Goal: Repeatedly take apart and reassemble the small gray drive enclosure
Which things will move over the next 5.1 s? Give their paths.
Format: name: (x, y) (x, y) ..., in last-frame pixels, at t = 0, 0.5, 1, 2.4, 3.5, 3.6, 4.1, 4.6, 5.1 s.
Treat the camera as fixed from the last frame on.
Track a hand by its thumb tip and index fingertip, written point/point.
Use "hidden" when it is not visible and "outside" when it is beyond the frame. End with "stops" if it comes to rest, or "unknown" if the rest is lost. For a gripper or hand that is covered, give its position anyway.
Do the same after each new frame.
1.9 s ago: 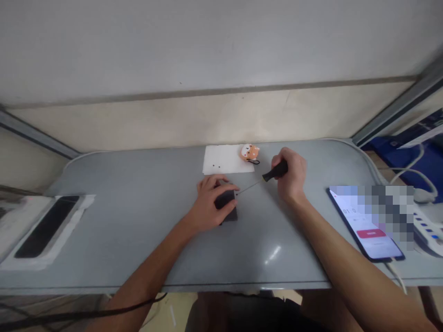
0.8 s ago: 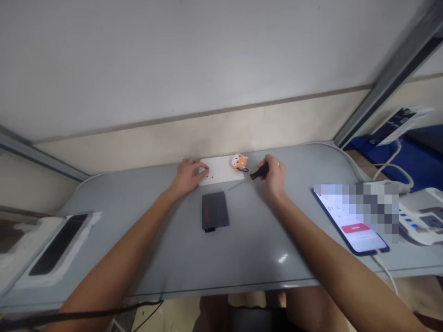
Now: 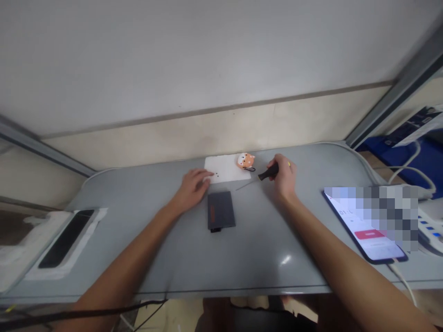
black and yellow screwdriver: (268, 172) (266, 188) (269, 187) (263, 190) (259, 184) (259, 184) (258, 185) (245, 175) (248, 170)
gray drive enclosure cover: (221, 209) (228, 203) (237, 203) (259, 200) (289, 190) stops
left hand: (209, 179)/(214, 176) (228, 203)/(220, 192) (234, 221)/(235, 193) (232, 215)/(233, 190) (235, 206)/(237, 199) stops
right hand: (276, 158)/(270, 168) (262, 169)/(267, 186) (264, 169)/(271, 186) (263, 169)/(268, 188) (257, 170)/(261, 186) (261, 168)/(262, 184) (259, 167)/(259, 185) (248, 164)/(241, 164) (244, 151)/(250, 158)

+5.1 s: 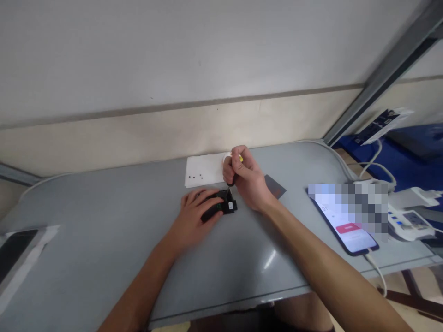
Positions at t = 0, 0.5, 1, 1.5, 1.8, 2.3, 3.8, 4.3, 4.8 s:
right hand: (231, 153)/(237, 160) (239, 147)/(241, 160) (247, 146)/(240, 157) (251, 142)/(240, 155) (245, 149)/(244, 161) (247, 142)/(240, 159) (242, 151)/(238, 163) (243, 147)/(239, 160) (245, 149)/(235, 159)

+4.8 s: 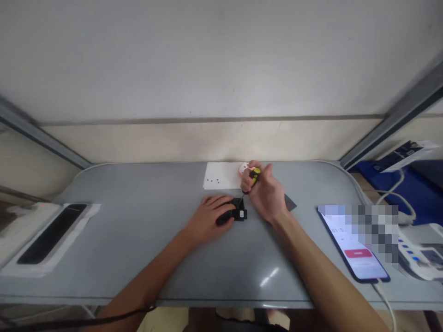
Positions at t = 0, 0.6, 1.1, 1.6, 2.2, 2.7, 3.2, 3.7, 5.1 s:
right hand: (264, 162)/(254, 169) (262, 163)/(253, 170) (269, 161)/(256, 171) (266, 168)/(256, 164) (271, 163)/(261, 174) (272, 157)/(259, 170) (271, 158)/(255, 171) (270, 159)/(257, 173) (262, 165)/(248, 173)

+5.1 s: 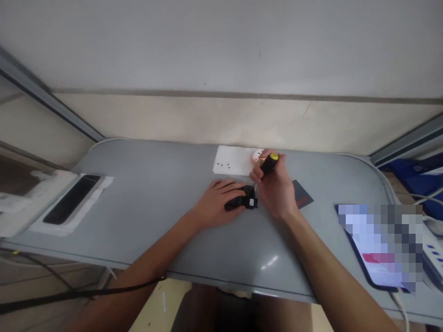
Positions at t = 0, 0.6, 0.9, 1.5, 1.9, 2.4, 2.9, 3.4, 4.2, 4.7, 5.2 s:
right hand: (282, 150)/(264, 158) (283, 153)/(262, 160) (282, 153)/(260, 160) (280, 152)/(258, 160) (281, 152)/(259, 159) (282, 152)/(260, 159) (282, 154)/(259, 159) (283, 156)/(262, 160) stops

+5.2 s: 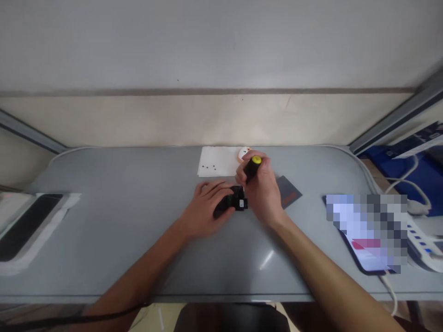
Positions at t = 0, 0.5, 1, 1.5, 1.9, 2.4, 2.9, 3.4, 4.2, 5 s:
right hand: (266, 157)/(246, 162) (272, 153)/(251, 160) (273, 148)/(255, 158) (274, 148)/(255, 159) (274, 150)/(252, 161) (272, 150)/(253, 161) (273, 149)/(254, 160) (274, 147)/(254, 159) (272, 148)/(251, 159) (269, 153)/(248, 164)

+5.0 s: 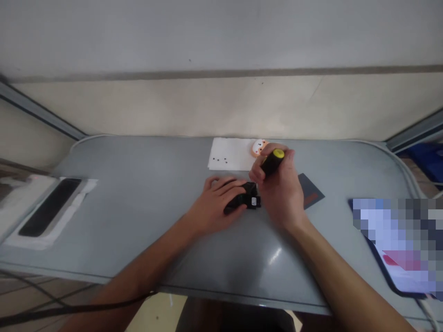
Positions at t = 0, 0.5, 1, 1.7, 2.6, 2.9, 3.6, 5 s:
black and yellow screwdriver: (271, 163) (274, 161) (274, 162) (274, 162) (274, 163) (273, 165) (274, 163) (280, 159)
left hand: (244, 204)/(247, 193) (243, 204)/(247, 192) (244, 205)/(248, 186) (244, 204)/(248, 188) (244, 204)/(247, 190) (244, 205)/(247, 190) (243, 204)/(247, 189) (238, 196)/(240, 197)
right hand: (294, 144)/(266, 156) (297, 144)/(267, 155) (295, 145)/(267, 155) (298, 143)/(268, 155) (303, 143)/(269, 155) (299, 145)/(267, 157) (299, 146)/(267, 156) (305, 136)/(283, 150)

